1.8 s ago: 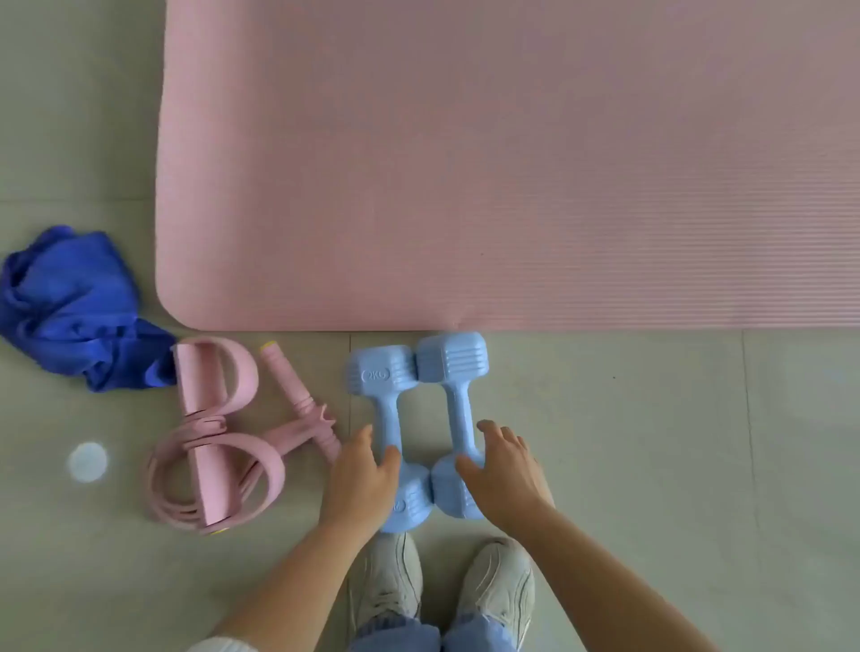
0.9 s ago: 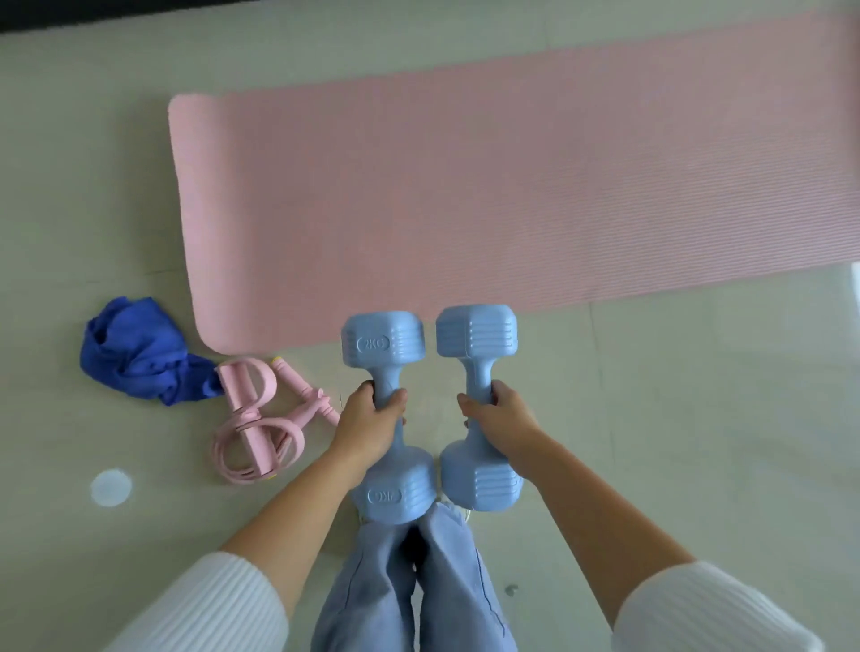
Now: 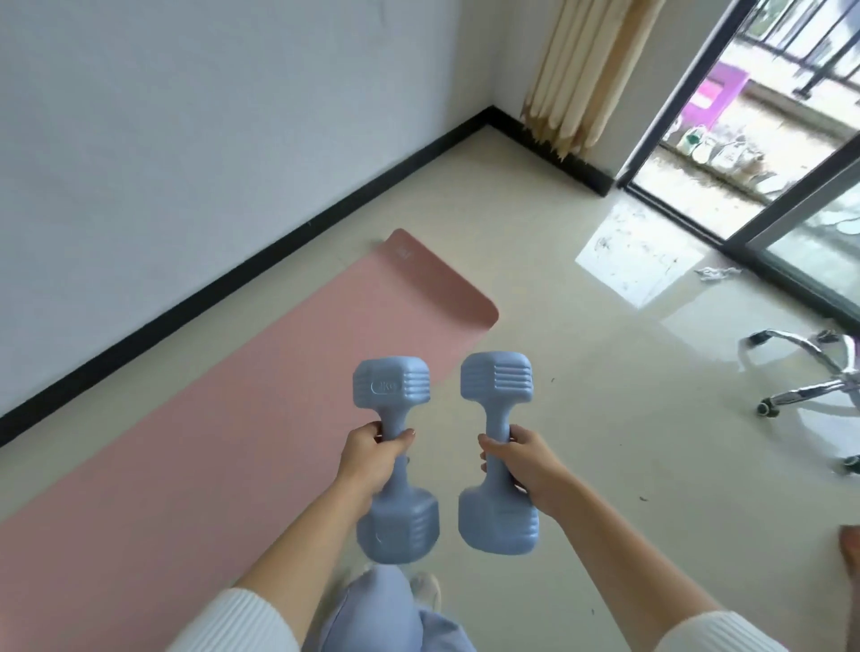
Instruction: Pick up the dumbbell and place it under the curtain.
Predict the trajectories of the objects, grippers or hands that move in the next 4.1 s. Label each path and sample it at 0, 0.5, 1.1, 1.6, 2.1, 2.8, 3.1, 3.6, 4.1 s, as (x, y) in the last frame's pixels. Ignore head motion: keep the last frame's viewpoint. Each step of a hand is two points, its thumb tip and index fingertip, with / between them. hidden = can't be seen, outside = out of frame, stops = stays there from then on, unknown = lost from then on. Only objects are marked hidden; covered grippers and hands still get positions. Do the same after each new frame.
light blue dumbbell: (395, 452) (535, 211) (628, 94) (615, 74) (567, 153) (559, 178) (556, 181) (562, 172) (586, 124)
light blue dumbbell: (497, 445) (607, 234) (682, 111) (649, 94) (593, 166) (577, 188) (576, 189) (577, 185) (597, 134)
left hand: (412, 431)/(408, 440) (550, 199)/(545, 208) (641, 83)/(635, 92) (623, 71)/(620, 75) (571, 154)/(570, 156) (564, 177)/(565, 177) (563, 177)/(560, 178) (561, 178)/(559, 174) (577, 128)/(573, 129)
right hand: (479, 441)/(482, 447) (594, 231)/(595, 237) (671, 109)/(671, 114) (642, 90)/(640, 98) (587, 165)/(588, 168) (573, 186)/(573, 187) (572, 184)/(572, 189) (572, 187)/(573, 192) (593, 138)/(591, 142)

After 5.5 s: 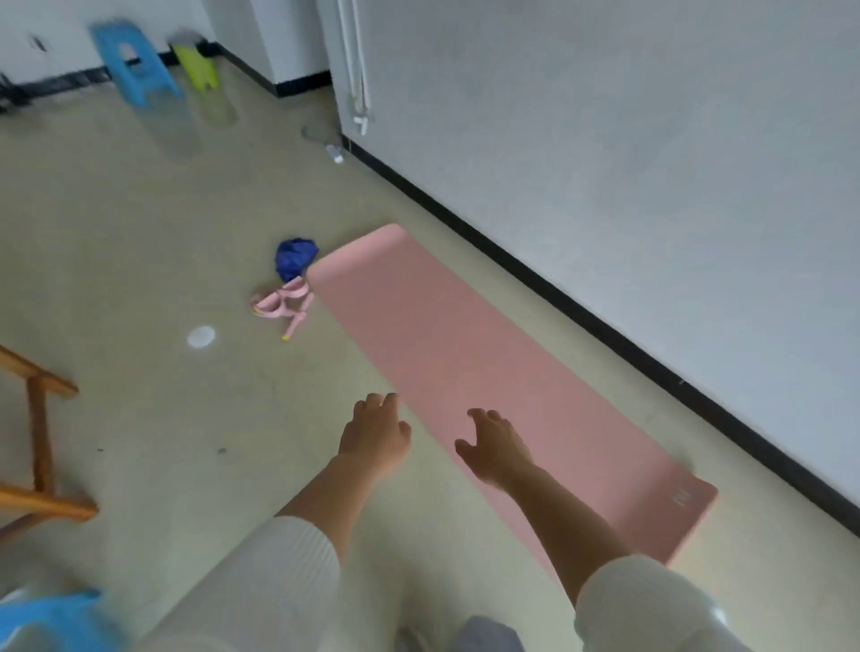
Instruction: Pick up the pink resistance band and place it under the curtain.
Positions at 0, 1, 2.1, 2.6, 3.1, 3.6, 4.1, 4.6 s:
pink pedal resistance band: (286, 305) (286, 305) (280, 302) (271, 268) (244, 160) (304, 110) (423, 235) (761, 518)
left hand: (399, 414)/(395, 392) (183, 198)/(183, 195) (277, 311)/(277, 306) (264, 272)/(262, 272) (229, 161)/(225, 160) (280, 104)/(281, 113) (400, 213)/(402, 227) (765, 456)/(732, 467)
right hand: (459, 437)/(472, 407) (232, 202)/(243, 198) (290, 316)/(294, 310) (283, 277)/(287, 274) (253, 173)/(262, 170) (305, 134)/(319, 126) (419, 285)/(449, 278) outside

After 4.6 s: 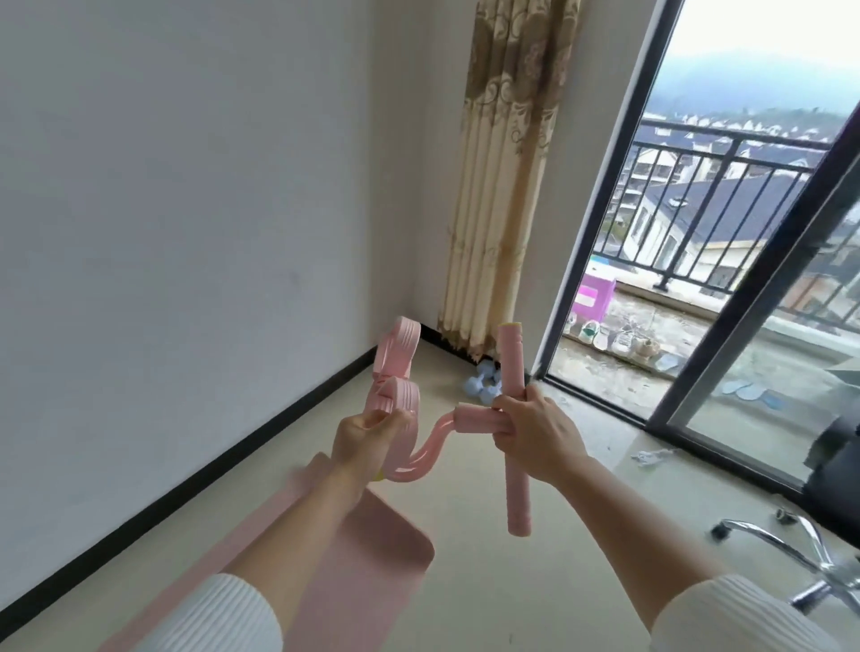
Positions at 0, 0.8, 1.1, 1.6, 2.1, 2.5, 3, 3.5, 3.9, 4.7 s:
pink pedal resistance band: (437, 423) (498, 276) (488, 263) (459, 275) (448, 332) (449, 350) (450, 359) stops
left hand: (410, 412)/(403, 431) (477, 253)/(478, 271) (480, 255)/(474, 260) (445, 264)/(445, 263) (444, 322)/(447, 320) (444, 340)/(447, 342) (445, 342)/(446, 346) (447, 346)/(447, 348) (441, 347)/(441, 350) (437, 334)/(434, 335)
right hand: (500, 425)/(492, 405) (520, 280)/(517, 275) (508, 266)/(506, 263) (479, 284)/(481, 286) (451, 338)/(454, 341) (451, 347)/(456, 351) (459, 349)/(460, 354) (457, 358)/(462, 357) (454, 363)/(457, 358) (450, 347)/(456, 345)

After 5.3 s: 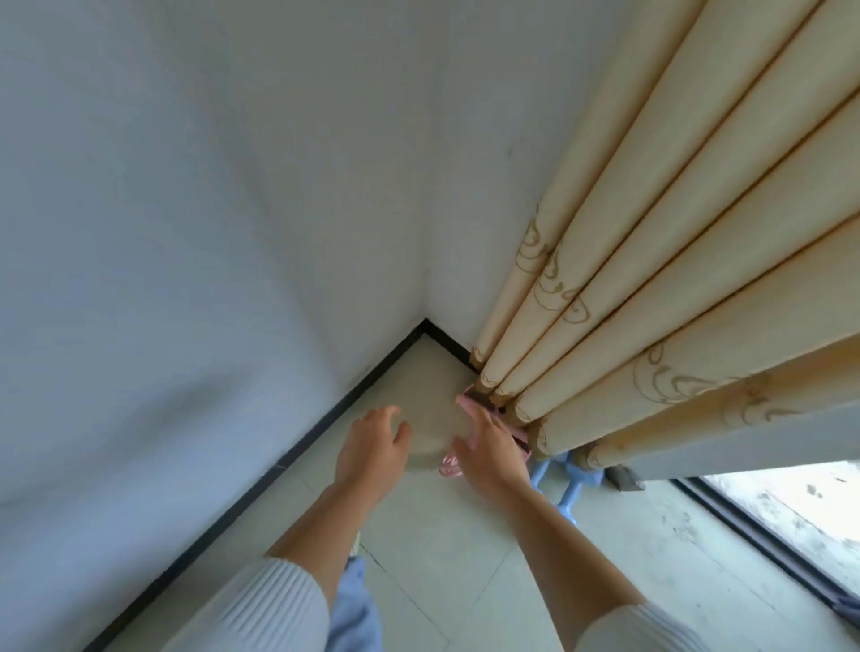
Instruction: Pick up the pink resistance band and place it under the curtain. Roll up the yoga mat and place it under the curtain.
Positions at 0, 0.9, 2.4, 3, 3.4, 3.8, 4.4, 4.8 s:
right hand: (452, 435)/(465, 395) outside outside outside outside outside outside outside

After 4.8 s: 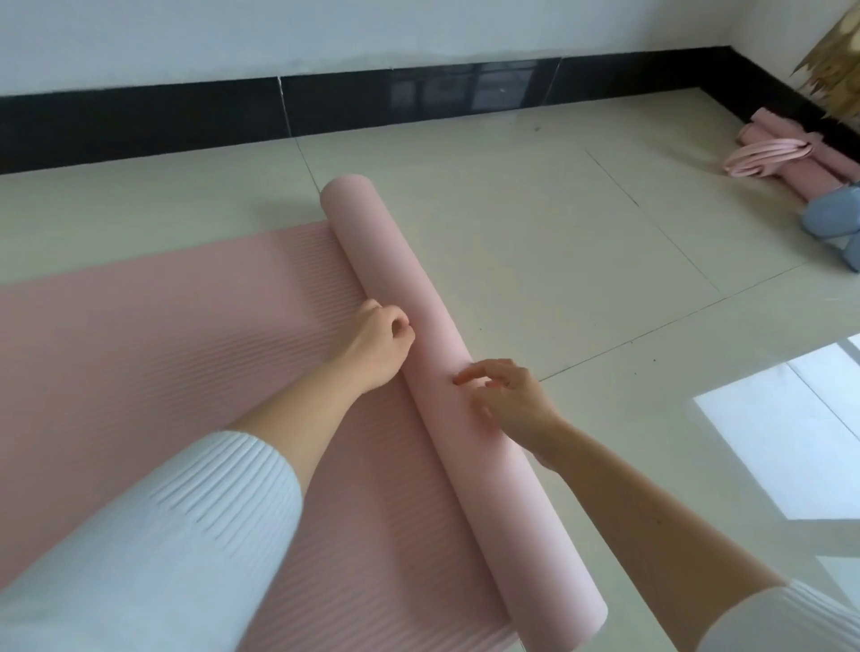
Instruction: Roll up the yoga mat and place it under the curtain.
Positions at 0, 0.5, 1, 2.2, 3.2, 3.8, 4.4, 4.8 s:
pink yoga mat: (396, 397) (336, 434) (248, 480) outside outside outside (196, 511) (118, 523)
left hand: (408, 325)/(409, 321) (342, 408)/(364, 347) (251, 433)/(239, 412) outside outside outside (236, 478)/(218, 407) (136, 521)/(134, 454)
right hand: (475, 393)/(451, 378) (383, 423)/(405, 388) (322, 413)/(331, 399) outside outside (88, 498)/(93, 498) (308, 396)/(302, 385) (170, 407)/(221, 396)

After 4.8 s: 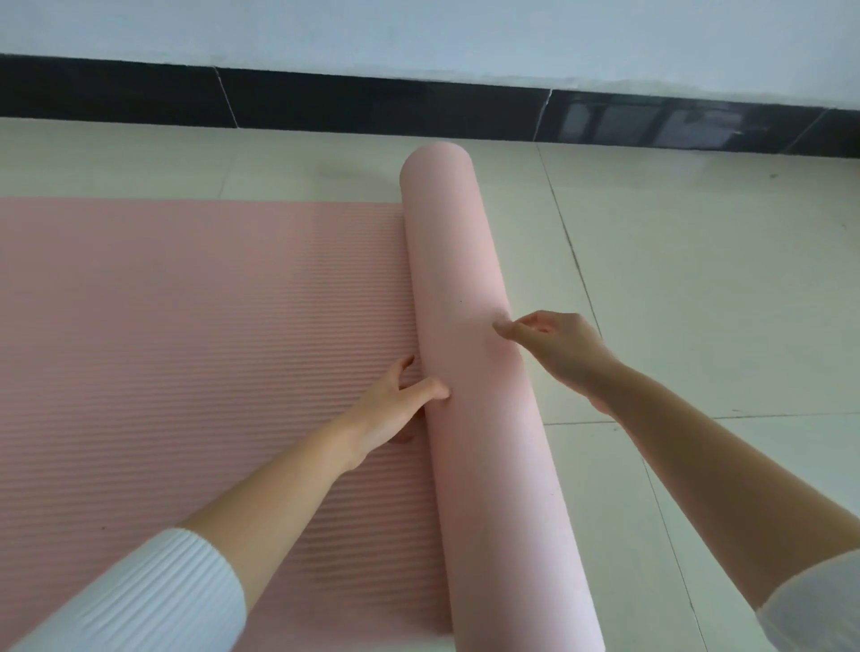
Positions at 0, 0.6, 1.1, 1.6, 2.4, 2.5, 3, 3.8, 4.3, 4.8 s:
pink yoga mat: (464, 383) (308, 393) (157, 387) outside outside outside outside (327, 377) (205, 383) (154, 371)
left hand: (452, 391)/(427, 349) (299, 389)/(254, 312) (136, 386)/(117, 322) outside/(18, 372) outside outside outside (297, 371)/(273, 334) (127, 363)/(128, 317) (64, 353)/(59, 283)
right hand: (497, 316)/(506, 325) (343, 290)/(347, 315) (200, 273)/(209, 289) (70, 262)/(65, 263) outside outside outside/(11, 337) (348, 324)/(371, 336) (264, 309)/(250, 293) (195, 255)/(229, 311)

